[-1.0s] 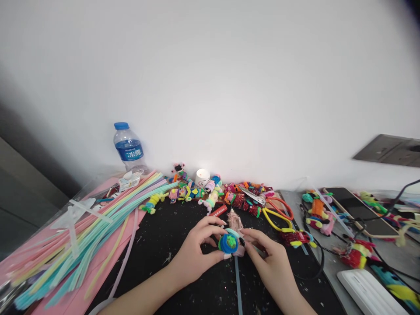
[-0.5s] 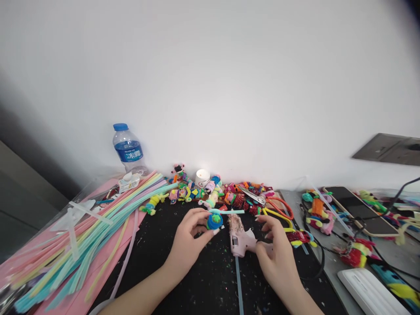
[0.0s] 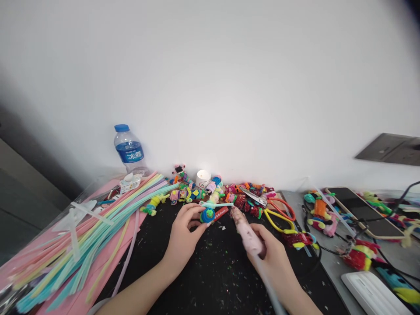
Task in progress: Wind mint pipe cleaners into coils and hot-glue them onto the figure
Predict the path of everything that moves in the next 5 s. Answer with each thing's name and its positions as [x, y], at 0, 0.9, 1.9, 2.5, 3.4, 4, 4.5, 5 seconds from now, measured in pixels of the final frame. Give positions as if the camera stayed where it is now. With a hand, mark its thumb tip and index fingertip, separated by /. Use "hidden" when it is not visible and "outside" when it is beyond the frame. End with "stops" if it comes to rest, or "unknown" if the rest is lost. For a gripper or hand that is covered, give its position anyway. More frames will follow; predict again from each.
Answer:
blue and green pipe-cleaner figure: [208, 215] [214, 226] [212, 222] [213, 225] stops
coiled mint pipe cleaner: [210, 205] [218, 214] [215, 211] [216, 214] stops
left hand: [206, 222]/[208, 212] [210, 231]/[217, 221] [206, 228]/[213, 218] [208, 229]/[214, 220] stops
right hand: [250, 244]/[244, 233] [243, 250]/[238, 246] [243, 251]/[240, 256] [246, 246]/[239, 244] [246, 247]/[243, 253] [246, 246]/[243, 251] [244, 250]/[241, 255] [245, 249]/[242, 253]

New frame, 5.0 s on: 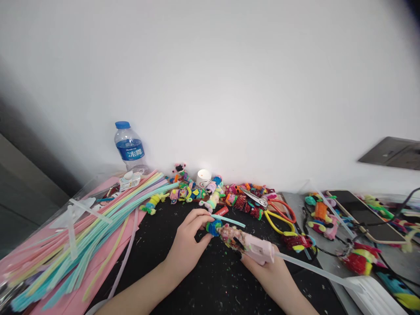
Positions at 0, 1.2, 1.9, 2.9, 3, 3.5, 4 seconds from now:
right hand: [245, 252]/[242, 256] [244, 248]/[237, 244] [244, 250]/[237, 250] [244, 252]/[239, 252] [244, 254]/[239, 258] [244, 250]/[241, 255] [245, 252]/[242, 258]

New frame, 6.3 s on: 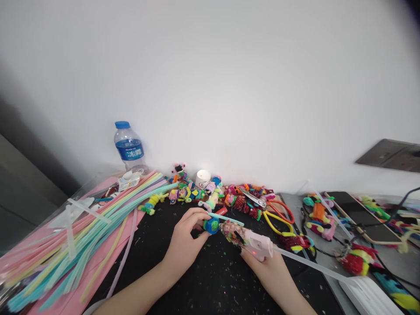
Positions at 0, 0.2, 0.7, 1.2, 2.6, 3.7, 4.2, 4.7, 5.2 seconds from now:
blue and green pipe-cleaner figure: [211, 226] [210, 224] [211, 226] [212, 227] [212, 230] [206, 215] [219, 233] [230, 255] [231, 255]
coiled mint pipe cleaner: [215, 215] [214, 214] [215, 216] [216, 216] [217, 218] [209, 206] [223, 223] [234, 241] [235, 240]
pink hot glue gun: [251, 241] [248, 243] [250, 242] [249, 243] [249, 245] [246, 244] [237, 240] [235, 233] [235, 233]
left hand: [207, 231]/[212, 222] [206, 229]/[211, 219] [206, 230]/[212, 222] [206, 231]/[213, 223] [206, 233]/[215, 225] [206, 223]/[204, 211] [214, 240]/[220, 230] [222, 260]/[234, 248] [226, 270]/[234, 251]
right hand: [244, 247]/[239, 250] [242, 251]/[237, 252] [244, 249]/[239, 250] [243, 250]/[238, 252] [242, 253]/[240, 259] [243, 248]/[242, 250] [255, 248]/[250, 226] [244, 248]/[236, 246] [245, 245]/[238, 247]

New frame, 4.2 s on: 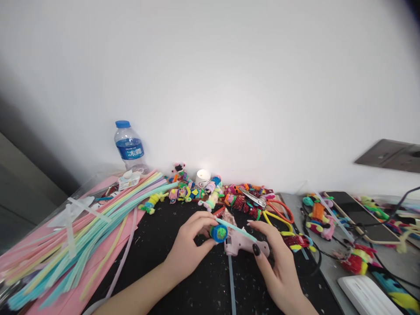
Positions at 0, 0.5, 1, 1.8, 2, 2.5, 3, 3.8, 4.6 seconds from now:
blue and green pipe-cleaner figure: [219, 233] [230, 254] [231, 254] [230, 257] [230, 256] [228, 249] [223, 244] [220, 245] [219, 247]
coiled mint pipe cleaner: [223, 222] [234, 241] [235, 240] [235, 243] [235, 242] [243, 231] [232, 238] [227, 245] [225, 248]
left hand: [214, 240]/[220, 230] [222, 260]/[234, 248] [226, 269]/[234, 250] [230, 275]/[233, 250] [231, 276]/[233, 251] [228, 264]/[229, 244] [219, 254]/[224, 238] [221, 251]/[220, 244] [219, 249]/[216, 251]
right hand: [255, 248]/[250, 226] [244, 247]/[236, 246] [245, 245]/[238, 246] [246, 244]/[240, 250] [246, 244]/[240, 249] [255, 238]/[247, 236] [248, 253]/[239, 247] [241, 260]/[232, 258] [238, 261]/[228, 260]

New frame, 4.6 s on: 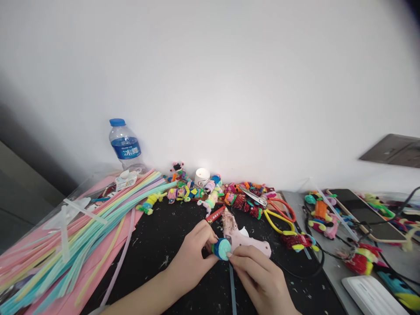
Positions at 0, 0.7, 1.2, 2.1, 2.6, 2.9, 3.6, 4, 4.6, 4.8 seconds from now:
blue and green pipe-cleaner figure: [219, 249] [220, 254] [218, 256] [226, 246] [224, 249] [222, 251] [220, 243] [219, 245] [216, 232] [213, 231]
coiled mint pipe cleaner: [224, 249] [228, 256] [225, 260] [232, 257] [230, 259] [226, 261] [223, 255] [221, 255] [211, 227] [208, 224]
left hand: [218, 251]/[216, 253] [224, 261]/[221, 252] [224, 261]/[219, 260] [230, 261]/[222, 237] [231, 260]/[221, 241] [234, 269]/[222, 238] [225, 245]/[218, 227] [225, 243]/[220, 229] [212, 224]/[211, 218] [209, 221]/[211, 219]
right hand: [238, 263]/[228, 263] [238, 262]/[226, 250] [234, 264]/[222, 258] [235, 261]/[227, 244] [234, 266]/[227, 251] [233, 269]/[225, 251] [236, 257]/[233, 265] [235, 259]/[235, 270] [255, 253]/[245, 227] [253, 254]/[241, 230]

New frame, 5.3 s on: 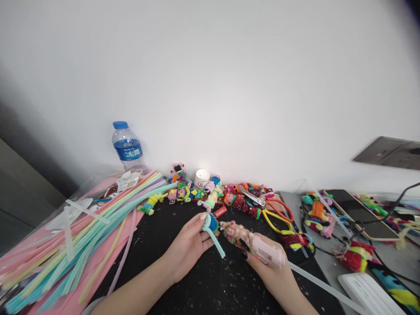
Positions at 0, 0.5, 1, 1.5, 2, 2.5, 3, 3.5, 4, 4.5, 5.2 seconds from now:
blue and green pipe-cleaner figure: [213, 224] [216, 225] [217, 226] [217, 228] [216, 232] [216, 233] [216, 234] [214, 223] [215, 230] [216, 232] [215, 234]
coiled mint pipe cleaner: [207, 223] [210, 226] [211, 226] [211, 229] [210, 230] [210, 232] [210, 234] [209, 224] [212, 225] stops
left hand: [206, 217]/[210, 217] [210, 219]/[214, 220] [210, 221]/[215, 218] [210, 222]/[214, 223] [211, 222]/[213, 226] [211, 222]/[213, 224] [212, 223]/[213, 223] [207, 219]/[210, 222] [212, 222]/[218, 223] stops
right hand: [248, 252]/[247, 256] [243, 258]/[246, 266] [244, 257]/[247, 265] [247, 255]/[251, 265] [247, 254]/[247, 259] [248, 253]/[246, 259] [246, 252]/[247, 261] [246, 255]/[245, 263] stops

